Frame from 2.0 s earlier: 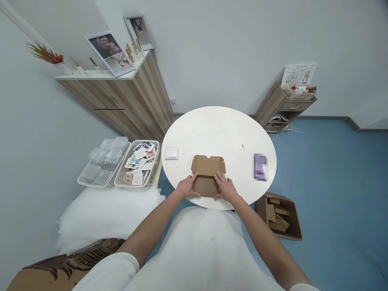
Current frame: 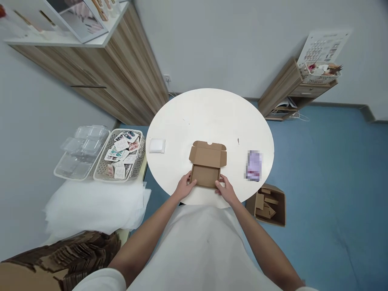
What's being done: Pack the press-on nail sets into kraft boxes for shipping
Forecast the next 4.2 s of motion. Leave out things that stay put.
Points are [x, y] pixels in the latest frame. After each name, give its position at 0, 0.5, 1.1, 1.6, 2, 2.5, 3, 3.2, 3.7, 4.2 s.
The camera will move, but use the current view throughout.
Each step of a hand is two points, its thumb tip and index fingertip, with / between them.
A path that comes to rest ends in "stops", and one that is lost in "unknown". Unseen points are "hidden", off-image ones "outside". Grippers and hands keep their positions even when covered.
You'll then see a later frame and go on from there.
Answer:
kraft cardboard mailer box: [207, 167] [209, 158] stops
white foam-wrapped nail set: [157, 145] [157, 145] [157, 145] [157, 145] [157, 146] [160, 148] [164, 158] [179, 163] [207, 167] [207, 167]
right hand: [217, 181]/[219, 175] [219, 174]/[221, 166] [222, 175]/[229, 169] [179, 167]/[185, 160] [162, 150]/[168, 148] [162, 149]/[166, 148] [169, 157]/[174, 155] [184, 164]/[188, 160] [212, 175]/[210, 168] [214, 176]/[209, 169]

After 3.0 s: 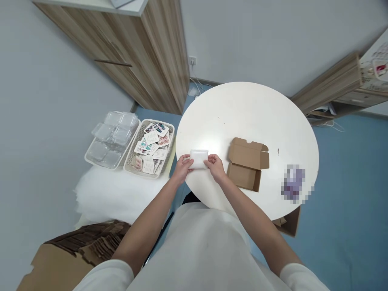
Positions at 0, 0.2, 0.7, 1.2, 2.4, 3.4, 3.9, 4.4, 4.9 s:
kraft cardboard mailer box: [246, 166] [246, 166] [246, 166] [246, 166] [246, 166] [246, 177] [245, 179] [241, 180] [241, 181]
white foam-wrapped nail set: [199, 159] [215, 168] [244, 176] [242, 175] [243, 178] [243, 178] hidden hidden hidden
left hand: [193, 159]/[192, 155] [210, 169]/[206, 163] [238, 178]/[238, 171] [235, 185]/[238, 176] [229, 160]/[225, 157] [224, 165]/[231, 165] [236, 180]/[231, 172] [229, 185]/[223, 174] [232, 195]/[230, 180]
right hand: [206, 160]/[209, 158] [223, 171]/[226, 166] [250, 186]/[248, 178] [249, 186]/[243, 177] [276, 168]/[266, 165] [281, 173]/[262, 168] [266, 184]/[260, 175] [256, 190]/[258, 178] [250, 200]/[253, 186]

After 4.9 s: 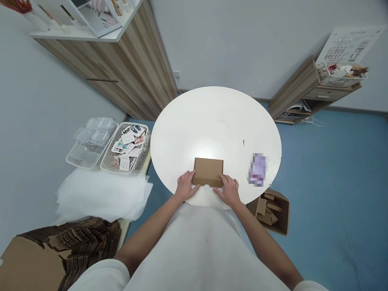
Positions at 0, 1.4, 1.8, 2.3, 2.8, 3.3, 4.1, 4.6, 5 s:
kraft cardboard mailer box: [208, 172] [207, 171] [208, 171] [208, 172] [207, 173] [206, 181] [209, 182] [238, 198] [273, 220]
left hand: [199, 185]/[196, 171] [197, 173]/[195, 163] [192, 170]/[190, 164] [193, 172]/[193, 166] [195, 182]/[193, 176] [194, 189]/[192, 179] [196, 190]/[195, 174] [255, 210]/[253, 189] [313, 243]/[313, 222]
right hand: [215, 188]/[219, 175] [225, 173]/[223, 166] [224, 174]/[225, 168] [223, 176]/[223, 170] [220, 187]/[220, 181] [216, 193]/[219, 184] [217, 197]/[220, 183] [271, 223]/[277, 213] unknown

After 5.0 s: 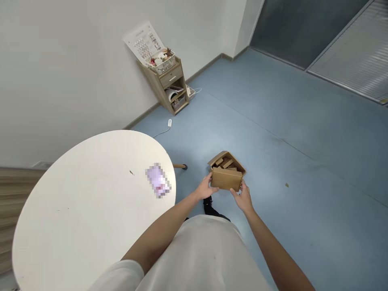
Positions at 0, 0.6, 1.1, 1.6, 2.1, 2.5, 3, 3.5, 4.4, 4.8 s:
card of pink press-on nails: outside outside outside outside outside outside outside outside outside [97, 281]
left hand: [219, 190]/[214, 174] [184, 205]/[182, 197] [125, 268]/[126, 257] outside outside outside outside outside outside outside/[83, 282]

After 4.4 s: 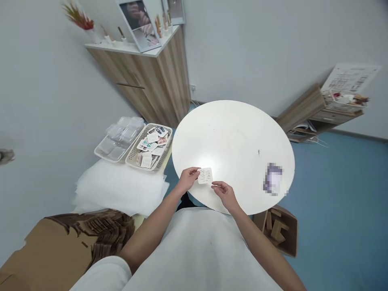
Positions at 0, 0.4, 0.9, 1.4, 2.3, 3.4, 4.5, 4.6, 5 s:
card of pink press-on nails: [206, 175] [220, 188] [221, 183] [222, 183] [212, 184] [185, 167] [184, 158] [185, 157] [183, 154]
left hand: [201, 172]/[202, 170] [218, 182]/[218, 179] [216, 185]/[217, 189] [218, 184]/[217, 183] [210, 194]/[207, 175] [182, 174]/[182, 163] [182, 170]/[184, 161] [182, 169]/[184, 159] [180, 168]/[182, 158]
right hand: [214, 188]/[213, 183] [229, 196]/[226, 183] [231, 187]/[227, 187] [230, 189]/[228, 187] [217, 193]/[217, 176] [189, 173]/[191, 160] [183, 174]/[186, 163] [183, 172]/[186, 162] [182, 171]/[184, 160]

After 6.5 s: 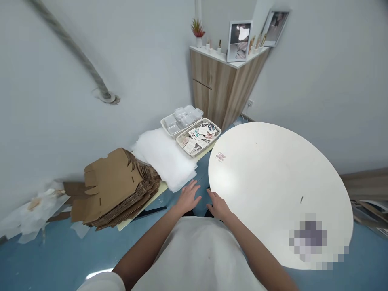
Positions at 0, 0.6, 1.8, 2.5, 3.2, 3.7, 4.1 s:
small clear plastic case: [170, 121] [170, 121] [170, 121] [177, 145] [226, 197] [258, 209] [259, 213]
left hand: [200, 197]/[201, 188] [163, 189]/[166, 178] [162, 118]/[168, 122] [170, 143]/[171, 144] [221, 195]/[220, 193] [259, 214]/[256, 211] [257, 211]/[253, 207]
right hand: [209, 206]/[207, 189] [178, 189]/[177, 179] [169, 127]/[172, 124] [181, 147]/[183, 148] [236, 202]/[241, 196] [272, 215]/[267, 208] [270, 217]/[271, 210]

